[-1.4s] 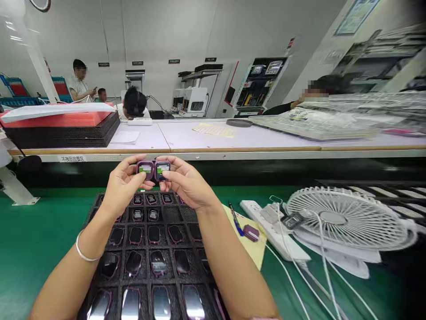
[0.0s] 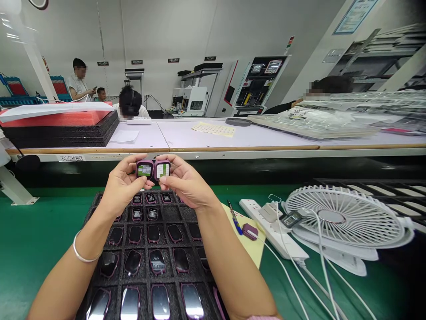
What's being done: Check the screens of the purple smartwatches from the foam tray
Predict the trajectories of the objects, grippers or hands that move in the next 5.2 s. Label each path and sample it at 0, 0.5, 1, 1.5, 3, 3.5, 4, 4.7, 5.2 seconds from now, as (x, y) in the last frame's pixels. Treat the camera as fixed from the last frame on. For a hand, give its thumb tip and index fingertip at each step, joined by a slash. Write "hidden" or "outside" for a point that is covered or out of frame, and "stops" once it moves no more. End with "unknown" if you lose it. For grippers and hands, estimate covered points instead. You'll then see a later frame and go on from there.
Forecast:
left hand: (152, 179)/(146, 156) (151, 177)/(145, 156) (149, 169)/(145, 163) (153, 180)/(146, 160) (148, 171)/(143, 160) (149, 171)/(141, 165) (148, 174)/(144, 152) (148, 166)/(146, 159) (148, 175)/(148, 157)
right hand: (157, 180)/(157, 161) (157, 179)/(157, 162) (159, 168)/(157, 167) (156, 183)/(158, 163) (162, 169)/(158, 159) (161, 170)/(156, 160) (163, 167)/(159, 158) (159, 168)/(158, 161) (168, 155)/(161, 158)

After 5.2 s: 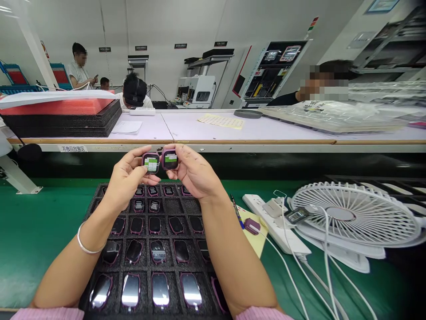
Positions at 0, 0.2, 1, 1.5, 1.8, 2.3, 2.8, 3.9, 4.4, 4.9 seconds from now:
purple smartwatch: (150, 163) (152, 164) (175, 204) (175, 205) (174, 206) hidden hidden hidden hidden hidden
purple smartwatch: (170, 159) (174, 158) (195, 201) (192, 203) stops
purple smartwatch: hidden hidden (98, 224) (98, 224) (91, 227) (125, 191) (140, 190) (138, 202) stops
purple smartwatch: (118, 226) (118, 226) (118, 226) (118, 226) (116, 227) (142, 200) (154, 190) (156, 204) stops
left hand: (150, 166)/(151, 147) (151, 161)/(152, 152) (178, 211)/(178, 200) (106, 210)/(99, 215) (99, 226)/(92, 227) (135, 189)/(133, 186) (151, 195)/(147, 186) (145, 208)/(145, 193) stops
right hand: (173, 145)/(165, 149) (165, 154)/(166, 151) (194, 210)/(186, 196) (166, 212)/(158, 204) (110, 231)/(119, 222) (136, 205)/(140, 200) (159, 195)/(150, 182) (164, 210)/(150, 197) stops

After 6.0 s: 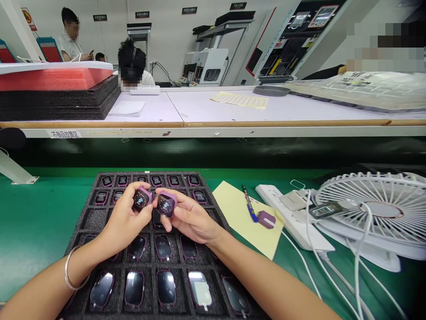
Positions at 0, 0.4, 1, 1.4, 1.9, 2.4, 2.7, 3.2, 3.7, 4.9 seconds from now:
purple smartwatch: (141, 199) (142, 200) (146, 193) (146, 196) (149, 198) (149, 199) (149, 198) (151, 199) (153, 200) (160, 209)
purple smartwatch: (166, 204) (166, 204) (164, 193) (165, 196) (167, 198) (166, 199) (167, 198) (167, 199) (168, 199) (167, 192)
left hand: (150, 203)/(150, 187) (152, 203)/(150, 187) (151, 189)/(145, 177) (150, 196)/(147, 186) (153, 202)/(150, 189) (155, 201)/(151, 191) (154, 201)/(151, 190) (155, 199)/(152, 189) (153, 202)/(154, 191) (168, 234)/(168, 190)
right hand: (175, 210)/(159, 192) (175, 209)/(158, 191) (170, 192)/(158, 180) (163, 202)/(161, 186) (164, 200)/(160, 188) (163, 203)/(161, 190) (163, 203)/(160, 190) (163, 199)/(161, 190) (162, 200)/(161, 191) (162, 204)/(160, 184)

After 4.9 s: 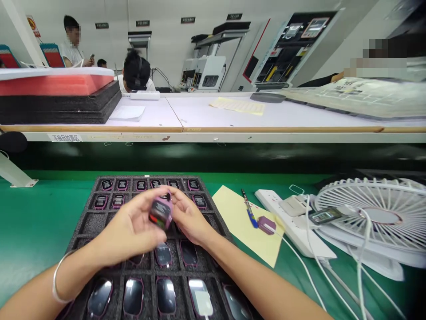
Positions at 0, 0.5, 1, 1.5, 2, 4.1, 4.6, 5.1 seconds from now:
purple smartwatch: (160, 213) (150, 206) (140, 197) (128, 189) (135, 196) (115, 243) (143, 185) (139, 186)
purple smartwatch: (167, 196) (199, 285) (274, 282) (218, 195) (217, 208) (276, 274) (168, 183) (167, 187)
right hand: (162, 208)/(160, 188) outside/(169, 255) unknown

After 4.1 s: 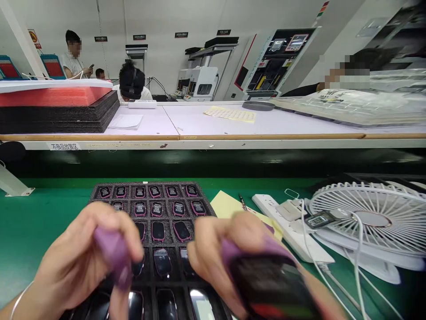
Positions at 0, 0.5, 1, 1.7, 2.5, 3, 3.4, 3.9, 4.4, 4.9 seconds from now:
purple smartwatch: (114, 255) (142, 193) (138, 195) (146, 201) (145, 198) (142, 166) (143, 130) (145, 118) (145, 115) (142, 75)
purple smartwatch: (270, 283) (166, 191) (165, 195) (167, 199) (166, 196) (172, 168) (173, 127) (180, 116) (184, 111) (187, 70)
left hand: (106, 207)/(123, 211) (145, 196)/(141, 176) (149, 203)/(141, 181) (146, 203)/(148, 188) (143, 202)/(145, 184) (140, 167)/(142, 148) (132, 118)/(143, 106) (122, 91)/(146, 88) (160, 133)/(151, 75) (155, 96)/(149, 25)
right hand: (312, 302)/(199, 222) (166, 201)/(161, 180) (163, 205)/(160, 184) (162, 200)/(161, 189) (166, 195)/(161, 183) (178, 162)/(168, 152) (180, 117)/(170, 109) (190, 101)/(177, 92) (197, 93)/(182, 83) (202, 39)/(182, 33)

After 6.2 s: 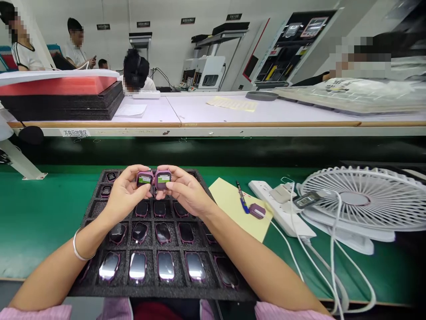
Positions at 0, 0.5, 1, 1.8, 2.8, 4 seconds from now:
left hand: (153, 185)/(147, 171) (151, 190)/(149, 176) (153, 189)/(150, 175) (148, 188)/(145, 173) (153, 194)/(148, 177) (147, 189)/(142, 174)
right hand: (164, 185)/(158, 170) (164, 191)/(159, 175) (164, 190)/(160, 176) (170, 175)/(164, 171) (165, 194)/(162, 176) (165, 197)/(160, 179)

